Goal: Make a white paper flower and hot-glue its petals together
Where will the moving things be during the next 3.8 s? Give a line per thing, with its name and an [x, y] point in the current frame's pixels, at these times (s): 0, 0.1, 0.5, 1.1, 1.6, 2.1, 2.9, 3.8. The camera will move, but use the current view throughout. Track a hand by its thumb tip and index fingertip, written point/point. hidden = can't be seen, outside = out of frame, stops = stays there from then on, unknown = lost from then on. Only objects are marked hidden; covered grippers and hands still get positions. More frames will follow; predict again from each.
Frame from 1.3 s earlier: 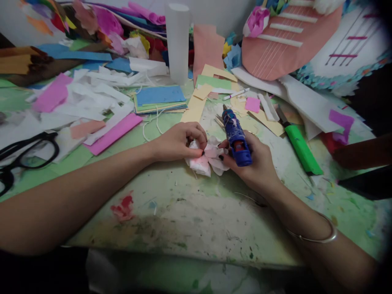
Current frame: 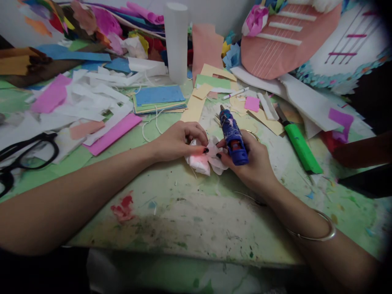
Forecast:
blue hot glue gun: [232, 136] [233, 136] [232, 136] [239, 134] [247, 133] [243, 136] [246, 135] [231, 139]
left hand: [205, 151]/[207, 150] [205, 149]/[208, 149] [205, 149]/[206, 150] [197, 145]/[196, 132] [199, 148]/[195, 147] [196, 146]/[198, 145] [198, 150]/[202, 149] [202, 149]/[205, 153]
right hand: [221, 154]/[224, 145] [221, 154]/[224, 145] [219, 154]/[223, 145] [225, 153]/[228, 142] [229, 150]/[234, 144] [225, 153]/[232, 147] [228, 152]/[234, 147] [216, 156]/[223, 150]

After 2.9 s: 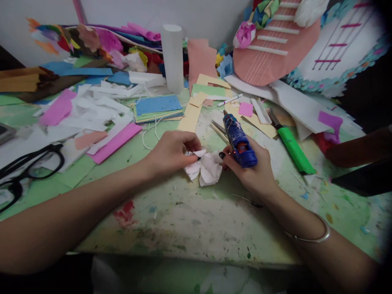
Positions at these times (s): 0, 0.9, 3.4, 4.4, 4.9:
blue hot glue gun: [239, 140] [225, 144] [272, 153] [275, 150] [261, 151]
left hand: [195, 155]/[199, 154] [199, 154]/[201, 158] [200, 161]/[204, 160] stops
right hand: [222, 156]/[228, 151] [212, 161]/[219, 154] [249, 170]/[255, 152] [273, 157]/[285, 135] [258, 159]/[269, 138]

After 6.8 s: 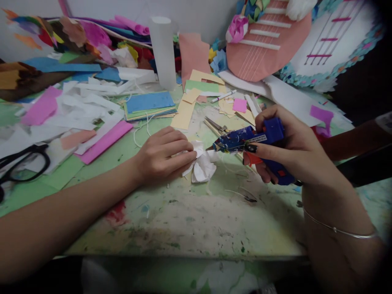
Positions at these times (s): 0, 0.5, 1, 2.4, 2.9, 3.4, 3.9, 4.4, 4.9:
blue hot glue gun: [254, 142] [262, 134] [288, 106] [237, 139] stops
right hand: [250, 148]/[261, 130] [253, 140]/[269, 120] [268, 128]/[290, 93] [211, 169]/[206, 170] [211, 168]/[205, 169] [213, 167]/[208, 172] [213, 167]/[208, 171] [214, 166]/[208, 169] [217, 163]/[210, 160]

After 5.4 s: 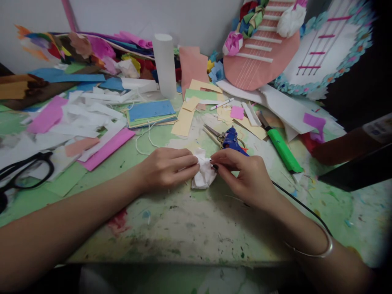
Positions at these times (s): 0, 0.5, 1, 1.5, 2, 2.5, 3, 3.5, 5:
white paper flower: [203, 170] [203, 170] [203, 170] [203, 170] [202, 171] [203, 170] [198, 168] [195, 169] [195, 170]
left hand: [193, 173]/[197, 171] [194, 173]/[197, 171] [194, 174]/[197, 171] [194, 174]/[196, 173] [193, 175]/[197, 174] [191, 168]/[201, 166] [177, 145]/[188, 145] [179, 155]/[192, 160] [189, 168]/[187, 168]
right hand: [219, 167]/[211, 163] [220, 167]/[211, 163] [220, 167]/[211, 164] [220, 167]/[214, 163] [214, 170]/[211, 164] [223, 162]/[218, 159] [226, 162]/[219, 157] [214, 176]/[203, 174] [203, 183]/[204, 189]

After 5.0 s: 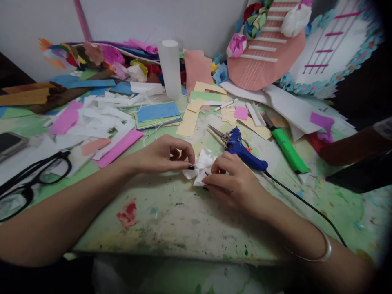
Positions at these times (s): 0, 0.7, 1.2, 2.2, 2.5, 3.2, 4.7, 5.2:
blue hot glue gun: [239, 149] [239, 149] [239, 149] [239, 149] [239, 149] [239, 149] hidden [266, 128]
white paper flower: [200, 168] [201, 166] [201, 169] [200, 167] [201, 166] [202, 167] [207, 165] [206, 158]
left hand: [194, 167]/[192, 167] [194, 173]/[195, 173] [200, 170]/[199, 170] [204, 155]/[205, 155] [203, 171]/[209, 154] [203, 170]/[207, 157] [203, 171]/[199, 158] [195, 152]/[194, 150]
right hand: [207, 181]/[208, 187] [202, 190]/[198, 181] [205, 181]/[206, 185] [209, 165]/[207, 168] [212, 165]/[210, 167] [219, 163]/[212, 165] unknown

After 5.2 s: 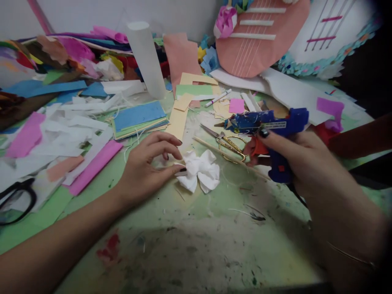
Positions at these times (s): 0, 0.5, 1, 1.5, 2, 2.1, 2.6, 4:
blue hot glue gun: [271, 132] [253, 150] [250, 154] [261, 147] [246, 153] [243, 156] [242, 156] [227, 155]
white paper flower: [198, 171] [198, 171] [198, 173] [196, 176] [199, 173] [200, 173] [201, 175] [201, 181]
left hand: [184, 164]/[183, 162] [190, 177]/[181, 173] [179, 165]/[186, 163] [184, 157]/[189, 160] [190, 165]/[195, 158] [190, 165]/[195, 159] [198, 167]/[202, 160] [198, 170]/[200, 167]
right hand: [254, 135]/[253, 142] [233, 156]/[230, 156] [233, 160]/[227, 163] [233, 151]/[233, 140] [225, 159]/[218, 146] [222, 161]/[215, 145] [220, 162]/[214, 147] [209, 177]/[211, 158]

